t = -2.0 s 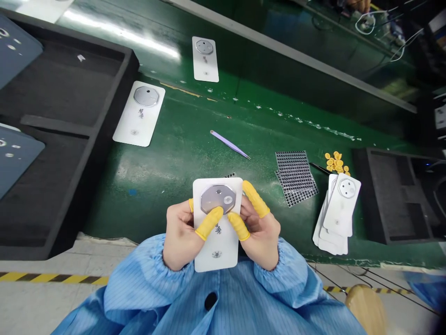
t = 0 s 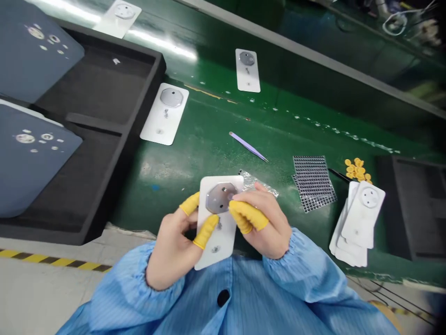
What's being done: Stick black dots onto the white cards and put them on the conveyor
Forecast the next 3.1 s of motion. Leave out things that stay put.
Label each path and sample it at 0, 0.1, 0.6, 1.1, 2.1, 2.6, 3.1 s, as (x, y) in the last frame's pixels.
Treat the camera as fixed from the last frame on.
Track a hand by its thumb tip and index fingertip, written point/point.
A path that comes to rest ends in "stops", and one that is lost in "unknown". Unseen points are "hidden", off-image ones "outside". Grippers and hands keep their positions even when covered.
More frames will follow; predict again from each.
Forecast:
white card with round gray emblem: (218, 221) (227, 229) (235, 235) (240, 226) (361, 216) (344, 208) (413, 232)
stack of white cards: (357, 223) (357, 223) (357, 223) (357, 223) (357, 223) (337, 219) (403, 239)
left hand: (215, 223)/(212, 193) (224, 230)/(229, 207) (237, 238)/(238, 232) (241, 226)/(240, 201) unknown
right hand: (241, 211)/(234, 202) (241, 217)/(228, 206) (244, 238)/(234, 216) (244, 223)/(244, 200) (377, 195)/(390, 186) (360, 209)/(362, 206) (410, 240)/(432, 225)

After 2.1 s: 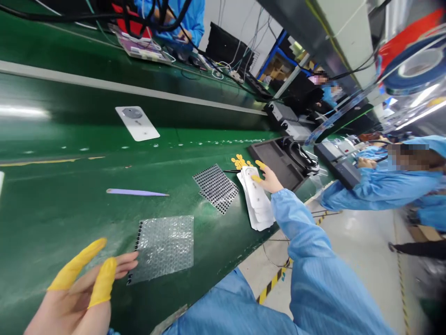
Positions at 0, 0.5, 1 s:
white card with round gray emblem: (255, 190) (248, 190) (271, 186)
stack of white cards: (256, 202) (250, 200) (272, 193)
right hand: (252, 173)/(256, 164) (254, 185)/(255, 182) (270, 193)/(275, 176)

